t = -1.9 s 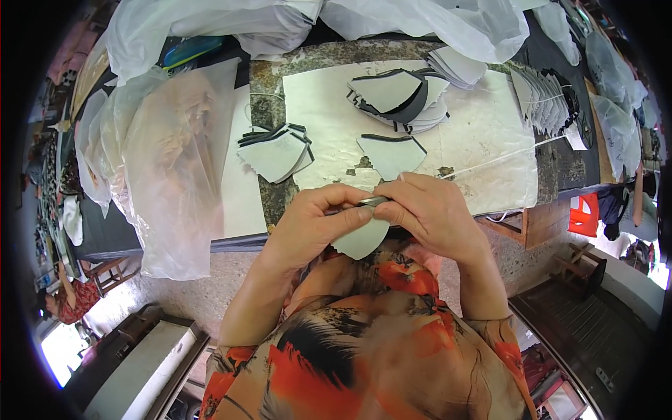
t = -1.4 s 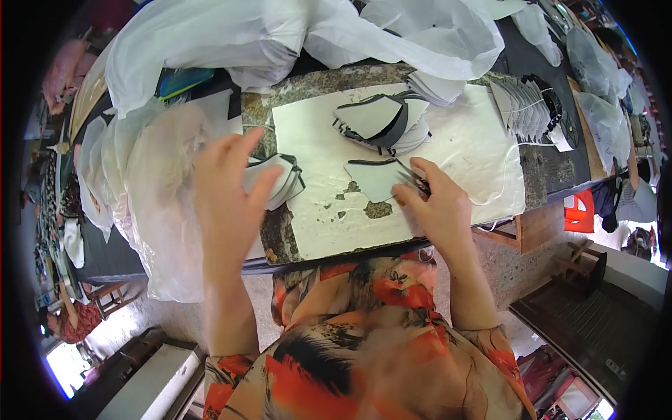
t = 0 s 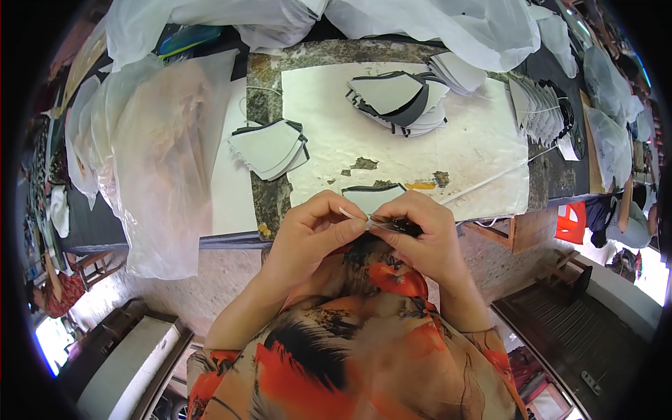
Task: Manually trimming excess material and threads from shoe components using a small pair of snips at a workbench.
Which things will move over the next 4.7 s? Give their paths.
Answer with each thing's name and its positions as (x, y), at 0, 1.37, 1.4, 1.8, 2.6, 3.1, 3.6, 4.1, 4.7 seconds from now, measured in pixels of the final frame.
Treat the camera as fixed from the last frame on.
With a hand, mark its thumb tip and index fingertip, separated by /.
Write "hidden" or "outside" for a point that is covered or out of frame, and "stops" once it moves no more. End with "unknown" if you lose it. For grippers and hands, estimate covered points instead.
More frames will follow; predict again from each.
small black thread snips: (391, 224) (368, 189) (368, 189) (381, 179) (395, 177) (403, 176) (407, 174) (410, 170) (414, 172)
grey shoe piece with black edge: (373, 198) (353, 207) (353, 208) (362, 208) (371, 208) (378, 208) (383, 208) (391, 207) (383, 210)
thin white tape strip: (488, 180) (487, 174) (487, 174) (492, 174) (499, 171) (501, 169) (507, 169) stops
left hand: (360, 224)/(360, 217) (351, 241)/(360, 213) (352, 240)/(360, 211) (353, 239)/(358, 210) (367, 229)/(362, 191) (363, 227)/(373, 195) (355, 226)/(377, 194) (366, 231)/(380, 195) (374, 231)/(375, 186)
right hand: (378, 228)/(381, 213) (368, 193)/(375, 190) (368, 193)/(375, 190) (380, 186)/(389, 182) (390, 185)/(401, 179) (399, 184)/(409, 180) (401, 183)/(411, 174) (405, 180)/(413, 170) (405, 179)/(414, 168)

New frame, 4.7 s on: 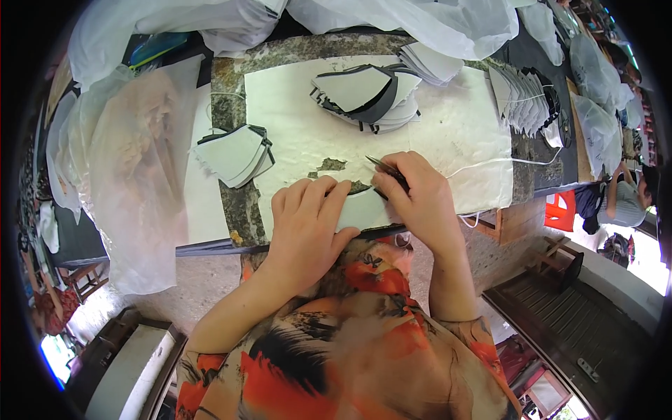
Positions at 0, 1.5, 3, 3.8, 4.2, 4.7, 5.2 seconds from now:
small black thread snips: (387, 169) (369, 197) (387, 165) (385, 180) (410, 148) (381, 97) (375, 96)
grey shoe piece with black edge: (357, 210) (340, 227) (354, 210) (238, 150) (231, 157) stops
grey shoe piece with black edge: (352, 88) (352, 88) (352, 88) (352, 88) (361, 88) (345, 94) (289, 65)
thin white tape strip: (489, 161) (369, 200) (520, 161) (512, 157) (555, 156) stops
left hand: (349, 232)/(347, 186) (337, 209)/(341, 199) (350, 194)/(353, 183) (243, 111)/(226, 94) (362, 103)/(350, 87) (338, 84)/(335, 89) (268, 72)/(264, 73)
right hand: (378, 177)/(388, 164) (372, 209)/(370, 198) (377, 185)/(381, 176) (364, 180)/(364, 175) (396, 147)/(395, 123) (362, 99)/(377, 95) (362, 97)/(378, 101)

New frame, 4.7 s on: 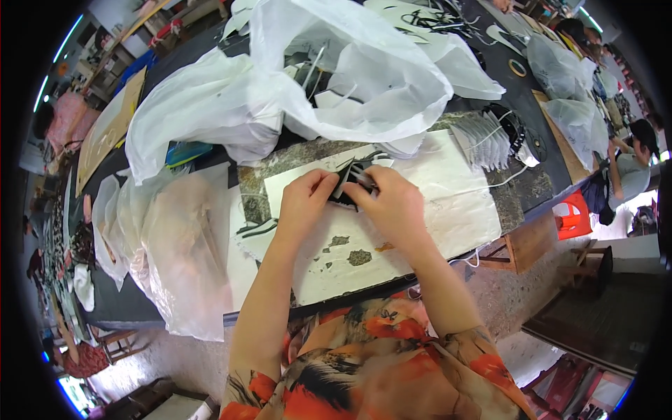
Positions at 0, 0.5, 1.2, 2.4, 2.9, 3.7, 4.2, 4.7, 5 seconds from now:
small black thread snips: (364, 182) (362, 181) hidden (373, 274) (350, 252) (350, 247) (364, 242) stops
grey shoe piece with black edge: (338, 185) (293, 172) (335, 281) (344, 253) (342, 272) (342, 269) (351, 267) stops
thin white tape strip: (467, 190) (467, 190) (450, 205) (406, 223) (405, 217) (410, 214) (416, 213) stops
left hand: (332, 178)/(331, 181) (278, 180)/(276, 181) (355, 244)/(357, 240) (333, 272)/(331, 259) (351, 293)/(347, 272) (347, 290)/(347, 269) (349, 287)/(343, 267) (351, 285)/(340, 258) (353, 283)/(343, 255)
right hand: (350, 187)/(362, 181) (352, 184)/(366, 184) (362, 271)/(355, 261) (355, 283)/(355, 273) (343, 260)/(350, 255) (347, 253)/(353, 247) (364, 249)/(369, 243) stops

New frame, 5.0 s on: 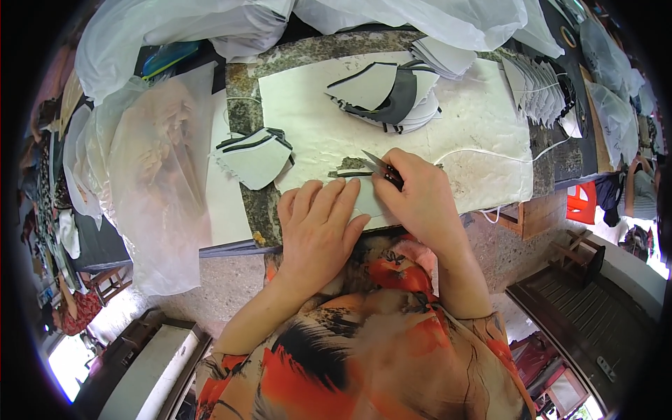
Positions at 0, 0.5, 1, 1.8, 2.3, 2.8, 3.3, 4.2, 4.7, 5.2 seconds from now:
small black thread snips: (385, 169) (392, 171) (404, 165) (405, 178) (391, 198) (405, 182) (411, 186) (422, 195) (389, 204) hidden
grey shoe piece with black edge: (364, 199) (371, 198) (379, 197) (366, 207) (353, 230) (341, 232) (370, 224) (382, 228) (257, 160) (247, 163)
thin white tape strip: (486, 153) (489, 153) (495, 153) (498, 157) (488, 159) (492, 153) (502, 152) (481, 159) (470, 162) (507, 146)
left hand: (362, 219)/(354, 183) (366, 216)/(362, 183) (364, 214)/(376, 181) (361, 222)/(349, 186) (349, 222)/(342, 218) (336, 218)/(339, 210) (361, 214)/(362, 205) (375, 220)/(377, 210) (250, 117)/(239, 97) (374, 104)/(365, 72)
right hand: (379, 177)/(391, 170) (390, 179)/(399, 173) (399, 174)/(409, 165) (392, 190)/(401, 179) (374, 215)/(379, 205) (401, 206)/(392, 188) (399, 209)/(395, 190) (398, 209)/(403, 192) (390, 209)/(380, 200) (381, 181)/(373, 161)

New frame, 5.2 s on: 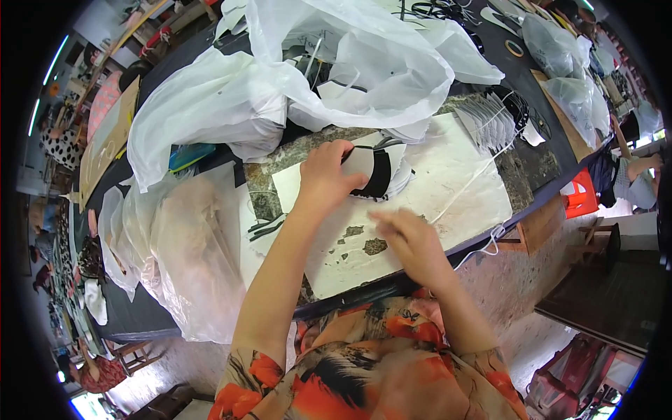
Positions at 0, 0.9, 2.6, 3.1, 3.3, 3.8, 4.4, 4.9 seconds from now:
small black thread snips: hidden hidden (346, 242) (347, 243) (346, 243) (366, 234) (381, 232) (385, 231)
grey shoe piece with black edge: (357, 165) (357, 230) (340, 267) (339, 264) (340, 263) (356, 259) (365, 256) (368, 256)
thin white tape strip: (468, 183) (444, 202) (442, 202) (441, 202) (443, 202) (455, 203) (462, 202) (465, 200)
left hand: (362, 180)/(351, 155) (358, 238)/(357, 238) (355, 286)/(354, 267) (357, 279)/(351, 263) (358, 279)/(352, 262) (358, 278)/(346, 249) (358, 269)/(355, 246) (355, 270)/(358, 245)
right hand: (377, 240)/(368, 225) (374, 272)/(360, 258) (345, 244)/(353, 242) (347, 246)/(353, 243) (347, 246)/(353, 243) (363, 238)/(371, 237) (380, 235)/(386, 234) (382, 236)/(392, 234)

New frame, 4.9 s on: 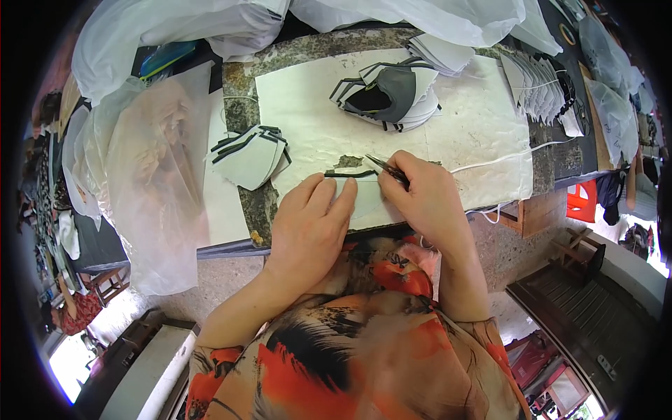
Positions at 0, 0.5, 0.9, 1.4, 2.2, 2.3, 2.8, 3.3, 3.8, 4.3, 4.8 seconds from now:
small black thread snips: (388, 169) (392, 166) (393, 163) (391, 180) (395, 181) (395, 181) (437, 178) (384, 213) (365, 183) stops
grey shoe piece with black edge: (362, 197) (360, 198) (361, 198) (353, 206) (361, 210) (362, 210) (362, 202) (346, 200) (337, 209) stops
thin white tape strip: (494, 161) (493, 156) (495, 157) (494, 158) (493, 154) (493, 154) (500, 155) (485, 168) (472, 161) (476, 156) (477, 157)
left hand: (342, 211)/(352, 181) (340, 213)/(364, 179) (344, 209)/(345, 168) (345, 220)/(340, 174) (358, 202)/(351, 192) (358, 202)/(351, 193) (356, 206)/(349, 177) (345, 229)/(339, 218) (318, 225)/(320, 210) (322, 227)/(331, 212) (320, 227)/(330, 212)
right hand: (384, 175)/(396, 175) (387, 169)/(396, 168) (385, 169)/(398, 165) (382, 193)/(385, 182) (382, 191)/(386, 180) (382, 190)/(386, 180) (407, 191)/(405, 190) (365, 221)/(366, 210) (354, 190)/(365, 186) (360, 192)/(371, 187) (359, 188)/(371, 185)

